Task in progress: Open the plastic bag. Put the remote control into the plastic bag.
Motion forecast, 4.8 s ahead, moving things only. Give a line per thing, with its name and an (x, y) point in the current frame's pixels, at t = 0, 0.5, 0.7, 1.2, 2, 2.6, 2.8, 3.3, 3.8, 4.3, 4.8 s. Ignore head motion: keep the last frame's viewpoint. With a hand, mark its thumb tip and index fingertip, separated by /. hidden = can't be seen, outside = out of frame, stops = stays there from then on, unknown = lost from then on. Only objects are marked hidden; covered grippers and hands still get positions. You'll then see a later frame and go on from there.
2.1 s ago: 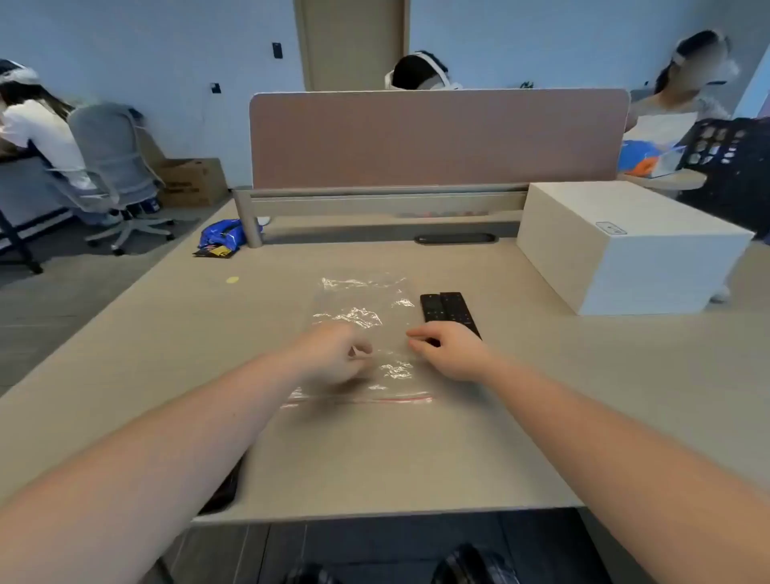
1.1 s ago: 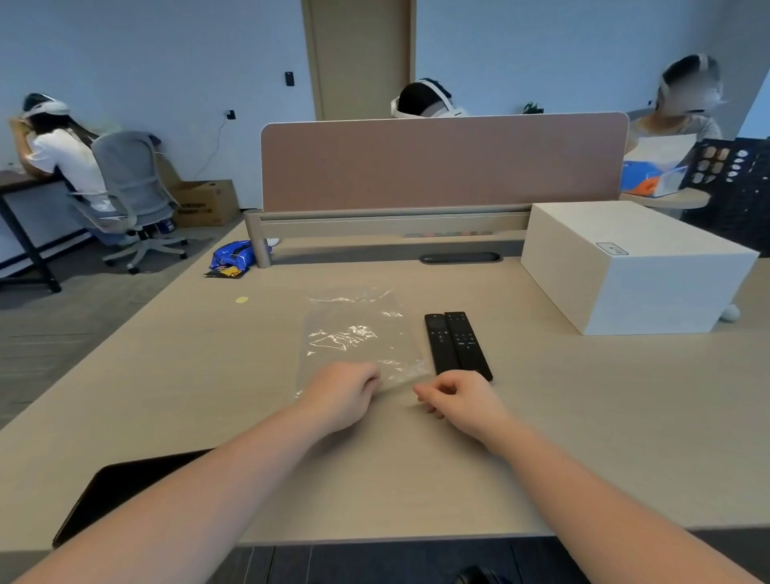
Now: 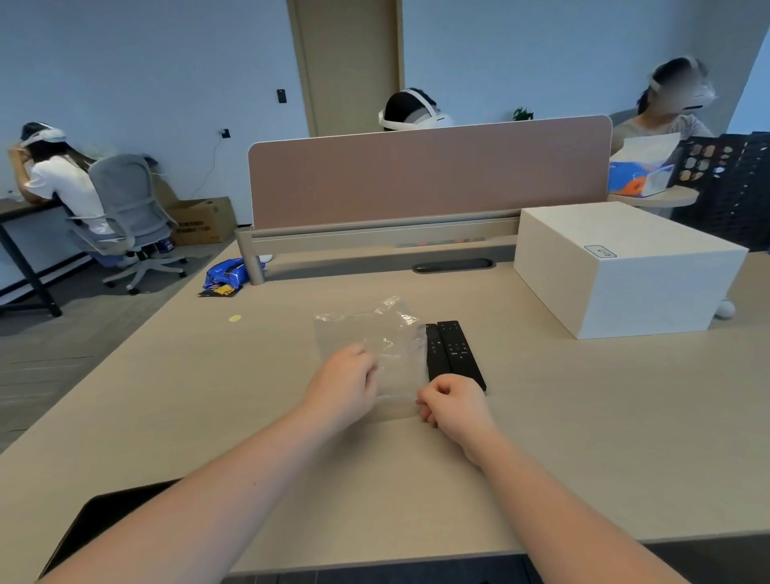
clear zip plastic bag: (379, 355) (379, 341) (375, 333) (373, 348) (377, 341) (374, 338) (362, 332) (355, 335) (357, 335) (367, 342) (359, 352)
black remote control: (437, 353) (437, 353) (437, 353) (439, 360) (409, 344) (402, 358) (390, 357) (338, 337) (335, 332) (337, 331) (344, 343)
black remote control: (461, 354) (461, 354) (461, 354) (461, 354) (461, 354) (461, 354) (461, 354) (461, 354) (461, 354) (479, 349) (438, 333)
left hand: (371, 368)/(373, 369) (323, 344)/(354, 310) (337, 333)/(330, 333) (354, 349)/(351, 346) (344, 334)/(351, 336) (373, 340)/(378, 342) (377, 346)/(384, 346) (366, 353)/(372, 357) (355, 349)/(362, 352) (360, 349)/(368, 353) (342, 353)/(349, 361)
right hand: (427, 396)/(424, 409) (433, 380)/(431, 399) (450, 372)/(442, 384) (426, 375)/(452, 384) (429, 368)/(438, 372) (408, 368)/(430, 384) (383, 361)/(400, 365) (379, 367)/(381, 381) (403, 360)/(390, 357) (488, 368)/(496, 357) (456, 343)/(460, 318)

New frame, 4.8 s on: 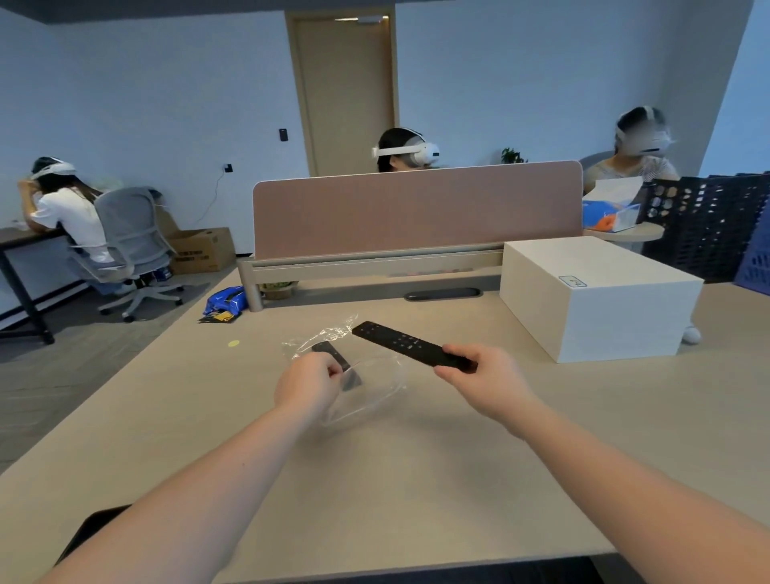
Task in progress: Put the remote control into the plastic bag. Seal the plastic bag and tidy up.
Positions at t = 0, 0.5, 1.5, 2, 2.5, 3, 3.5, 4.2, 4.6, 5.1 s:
black remote control: (337, 365) (330, 356) (323, 355) (325, 357) (332, 363) (336, 366) stops
black remote control: (414, 347) (397, 388) (350, 358) (342, 346) (345, 351) (348, 354) (336, 350) (325, 352) (326, 352) (336, 359)
left hand: (335, 374)/(342, 382) (344, 367)/(349, 374) (334, 373)/(338, 377) (341, 377)/(339, 381) (334, 422)/(342, 408) (305, 442)/(306, 433) (313, 411)/(314, 413) (312, 435)/(315, 427) (315, 434)/(316, 432) (328, 417)/(323, 424)
right hand: (439, 363)/(443, 341) (420, 401)/(426, 410) (377, 391)/(384, 391) (385, 390)/(380, 392) (435, 381)/(411, 365) (443, 376)/(427, 370) (348, 402)/(354, 408) (336, 416)/(346, 423) (342, 415)/(348, 425) (402, 420)/(398, 420)

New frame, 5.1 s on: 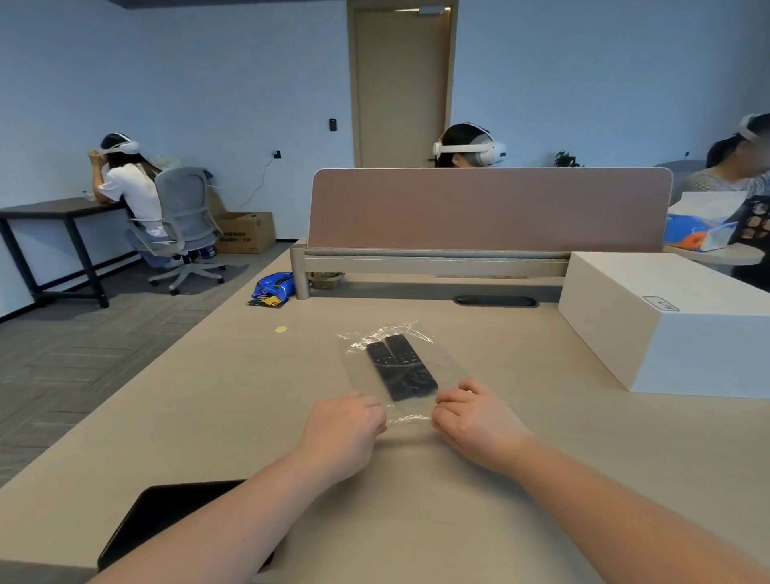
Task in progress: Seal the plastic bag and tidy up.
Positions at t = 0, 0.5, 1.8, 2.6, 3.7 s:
clear zip plastic bag: (405, 376) (410, 380) (419, 396) (480, 363) (529, 347)
black remote control: (389, 371) (392, 374) (397, 374) (462, 348) (519, 329)
black remote control: (411, 365) (416, 368) (420, 369) (480, 345) (540, 329)
left hand: (382, 420)/(376, 426) (377, 442)/(369, 443) (377, 381)/(355, 371) (452, 344)/(450, 329) (496, 342)/(493, 327)
right hand: (456, 433)/(453, 432) (518, 444)/(508, 444) (483, 384)/(480, 372) (512, 341)/(508, 317) (563, 341)/(569, 340)

